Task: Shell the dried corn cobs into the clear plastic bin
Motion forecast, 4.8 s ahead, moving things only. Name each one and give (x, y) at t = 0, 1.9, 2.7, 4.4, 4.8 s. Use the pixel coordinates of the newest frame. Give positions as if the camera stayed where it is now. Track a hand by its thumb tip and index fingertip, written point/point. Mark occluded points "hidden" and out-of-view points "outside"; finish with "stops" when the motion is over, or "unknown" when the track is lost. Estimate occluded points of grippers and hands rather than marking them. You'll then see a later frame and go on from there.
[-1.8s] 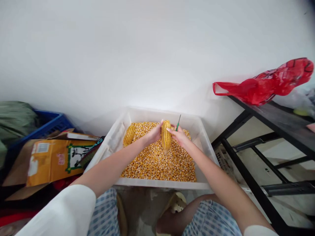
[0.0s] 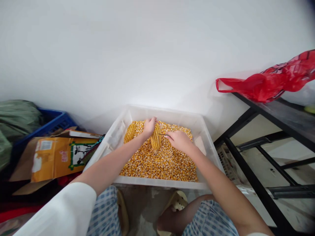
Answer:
right hand: (166, 136)/(167, 137) (166, 137)/(167, 140) (166, 145)/(165, 145) (167, 140)/(169, 143) (165, 139)/(165, 141)

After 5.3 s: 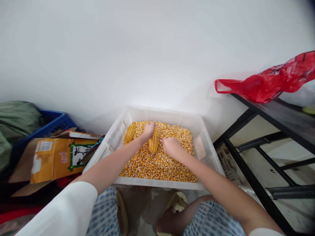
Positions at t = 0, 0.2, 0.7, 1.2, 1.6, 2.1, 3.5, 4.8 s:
dried yellow corn cob: (154, 140) (154, 141) (153, 142) (162, 147) (161, 147) (156, 140) stops
green-handled screwdriver: (161, 140) (161, 141) (160, 141) (173, 141) (172, 144) (170, 134) (170, 133) (167, 137)
left hand: (154, 122)/(157, 127) (154, 122)/(156, 128) (156, 123)/(158, 128) (172, 131)/(172, 141) (169, 129)/(170, 138) (158, 122)/(162, 129) (166, 129)/(164, 132) (164, 127)/(163, 131)
right hand: (163, 141)/(164, 143) (161, 143)/(163, 144) (162, 144)/(163, 145) (172, 147)/(175, 151) (171, 151)/(174, 154) (168, 135)/(168, 138) (168, 134)/(169, 139) (165, 138)/(168, 143)

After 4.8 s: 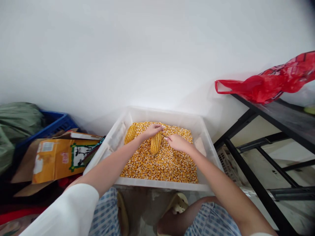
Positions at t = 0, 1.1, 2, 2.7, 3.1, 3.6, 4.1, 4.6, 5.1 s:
left hand: (164, 127)/(164, 132) (166, 134)/(164, 132) (163, 128)/(164, 132) (169, 132)/(167, 135) (165, 133)/(164, 132) (163, 126)/(163, 132) (163, 126)/(163, 132) (168, 129)/(165, 134) (166, 131)/(164, 133)
right hand: (166, 138)/(169, 143) (161, 140)/(162, 144) (165, 140)/(168, 145) (168, 143)/(169, 145) (163, 140)/(164, 143) (165, 140)/(168, 144) (166, 141)/(168, 144) (166, 142)/(169, 146) (162, 143)/(164, 146)

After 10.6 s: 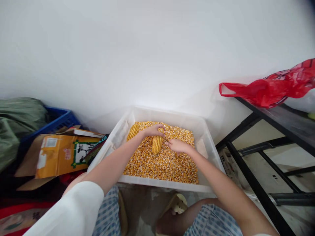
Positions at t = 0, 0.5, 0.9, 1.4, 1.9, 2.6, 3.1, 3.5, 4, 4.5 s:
right hand: (166, 143)/(169, 149) (166, 143)/(169, 148) (167, 144)/(171, 149) (167, 146)/(172, 152) (166, 146)/(169, 152) (160, 144)/(160, 150) (163, 140)/(165, 148) (164, 140)/(166, 147) (164, 144)/(169, 151) (165, 143)/(168, 148)

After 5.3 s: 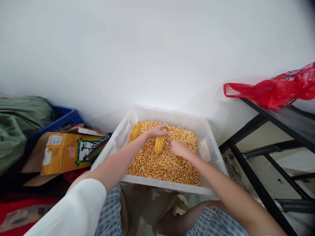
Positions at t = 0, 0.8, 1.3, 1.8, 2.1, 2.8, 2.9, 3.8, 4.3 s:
right hand: (167, 144)/(170, 148) (165, 143)/(169, 149) (167, 145)/(170, 149) (166, 144)/(168, 149) (163, 145)/(164, 151) (168, 139)/(169, 145) stops

